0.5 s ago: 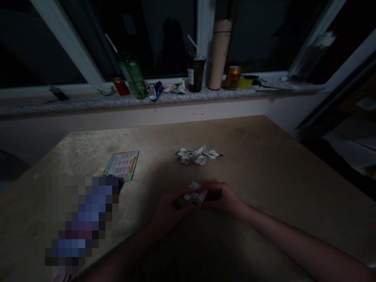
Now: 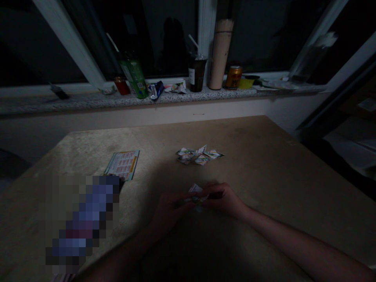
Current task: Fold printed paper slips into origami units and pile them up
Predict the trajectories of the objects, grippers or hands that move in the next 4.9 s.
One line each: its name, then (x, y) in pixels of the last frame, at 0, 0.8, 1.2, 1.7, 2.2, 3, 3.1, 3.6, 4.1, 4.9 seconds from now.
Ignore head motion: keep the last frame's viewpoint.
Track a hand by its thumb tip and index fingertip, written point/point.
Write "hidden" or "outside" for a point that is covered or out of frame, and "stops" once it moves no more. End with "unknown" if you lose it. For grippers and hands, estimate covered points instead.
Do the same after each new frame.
folded printed paper slip: (196, 197) (195, 200) (197, 204) (196, 201) (197, 204) (199, 202) (199, 203) (201, 203) (199, 200) (192, 197)
left hand: (193, 204)/(196, 195) (196, 202)/(198, 199) (196, 202)/(197, 203) (192, 200)/(192, 207) (194, 201)/(194, 209) (193, 199)/(193, 213) (193, 200)/(193, 213) (192, 200)/(189, 209) (193, 197)/(193, 205) (194, 196)/(192, 202)
right hand: (201, 206)/(197, 199) (200, 201)/(197, 195) (200, 198)/(198, 199) (201, 199)/(196, 192) (199, 199)/(201, 207) (199, 199)/(200, 205) (199, 202)/(202, 209) (199, 200)/(204, 207) (199, 199)/(206, 206) (200, 196)/(207, 208)

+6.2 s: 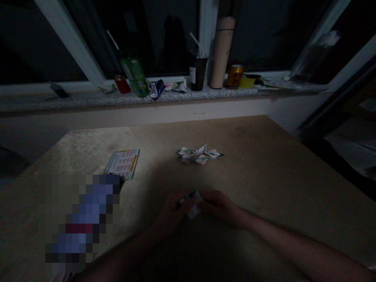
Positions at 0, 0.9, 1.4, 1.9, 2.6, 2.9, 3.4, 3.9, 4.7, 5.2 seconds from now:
folded printed paper slip: (193, 204) (196, 202) (198, 199) (197, 197) (203, 187) (200, 190) (192, 187) (193, 198) stops
left hand: (193, 198)/(193, 205) (188, 194)/(189, 209) (189, 191)/(186, 208) (188, 188)/(185, 208) (195, 199)/(198, 183) (197, 205)/(198, 184) (190, 190)/(194, 184) (190, 191)/(195, 189) (193, 193)/(194, 199) (196, 196)/(198, 203)
right hand: (198, 205)/(198, 213) (198, 199)/(207, 209) (201, 196)/(212, 206) (200, 196)/(210, 205) (205, 193)/(209, 199) (200, 199)/(201, 203) (196, 206)/(191, 201) (199, 212)/(192, 200) (200, 208)/(199, 203) (200, 200)/(199, 197)

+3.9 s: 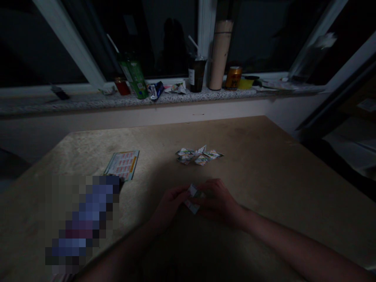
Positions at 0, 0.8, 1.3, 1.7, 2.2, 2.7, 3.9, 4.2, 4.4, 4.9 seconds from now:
folded printed paper slip: (192, 198) (193, 199) (194, 199) (195, 198) (196, 198) (196, 197) (201, 201) stops
left hand: (190, 192)/(194, 190) (192, 193)/(193, 200) (195, 196)/(198, 204) (193, 196)/(198, 202) (201, 206)/(198, 205) (199, 199)/(196, 213) (198, 202)/(194, 219) (195, 199)/(194, 212) stops
right hand: (199, 213)/(191, 200) (199, 209)/(199, 203) (200, 201)/(198, 198) (199, 196)/(201, 200) (200, 193)/(204, 202) (201, 193)/(202, 203) (200, 193)/(205, 206) (201, 190)/(206, 202) stops

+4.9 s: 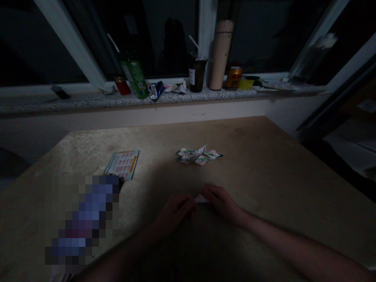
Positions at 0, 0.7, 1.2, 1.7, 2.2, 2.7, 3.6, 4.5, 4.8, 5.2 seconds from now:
folded printed paper slip: (201, 199) (201, 205) (197, 194) (194, 193) (190, 195) (192, 201) (194, 193) (195, 197) stops
left hand: (194, 200)/(195, 213) (199, 205)/(195, 221) (196, 197)/(196, 210) (193, 194)/(193, 209) (194, 193)/(189, 213) (191, 194)/(192, 203) (195, 197)/(190, 180) (198, 204)/(198, 190) (198, 207)/(200, 192) (200, 206)/(202, 192)
right hand: (202, 190)/(207, 202) (198, 197)/(204, 210) (200, 200)/(204, 213) (200, 195)/(207, 207) (198, 196)/(202, 206) (199, 201)/(207, 210) (201, 192)/(210, 202) (199, 204)/(197, 195) stops

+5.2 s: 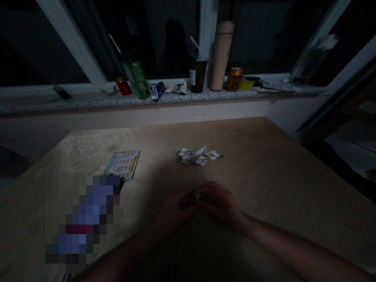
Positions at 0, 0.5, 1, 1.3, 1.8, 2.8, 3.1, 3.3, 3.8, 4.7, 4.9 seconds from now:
folded printed paper slip: (197, 197) (197, 194) (196, 196) (194, 196) (191, 195) (192, 193) (194, 194) (197, 198) (198, 200) (199, 211) (202, 216)
left hand: (200, 206)/(202, 193) (198, 202)/(204, 200) (196, 196)/(199, 205) (192, 194)/(197, 204) (193, 201)/(198, 204) (196, 203)/(199, 201) (198, 202)/(201, 207) (200, 207)/(203, 213) (202, 207)/(196, 220) (205, 219)/(199, 233) (201, 209)/(201, 230)
right hand: (200, 203)/(196, 193) (202, 202)/(197, 192) (203, 201)/(195, 190) (203, 200)/(193, 192) (200, 205)/(191, 195) (200, 205)/(192, 197) (203, 199)/(200, 183) (199, 199)/(206, 205) (198, 199)/(203, 211) (196, 205)/(201, 220) (197, 204)/(200, 221)

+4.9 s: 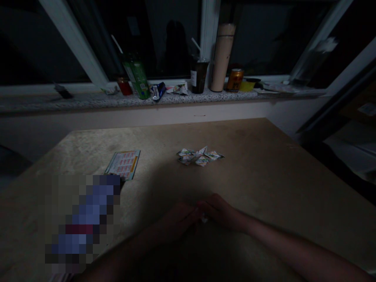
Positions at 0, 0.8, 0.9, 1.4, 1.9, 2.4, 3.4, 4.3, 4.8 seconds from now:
folded printed paper slip: (203, 216) (201, 202) (199, 201) (197, 199) (196, 211) (196, 206) (195, 210) (199, 206) (198, 211)
left hand: (202, 210)/(201, 230) (195, 199)/(198, 211) (194, 197)/(195, 210) (196, 197)/(192, 212) (195, 198)/(193, 215) (201, 217)/(198, 223) (203, 217)/(193, 231) (194, 200)/(199, 191) (195, 202)/(195, 205)
right hand: (198, 204)/(200, 222) (195, 212)/(205, 219) (196, 210)/(204, 220) (197, 208)/(193, 220) (197, 203)/(200, 215) (198, 202)/(205, 213) (197, 208)/(203, 221) (198, 203)/(201, 213) (198, 207)/(202, 215)

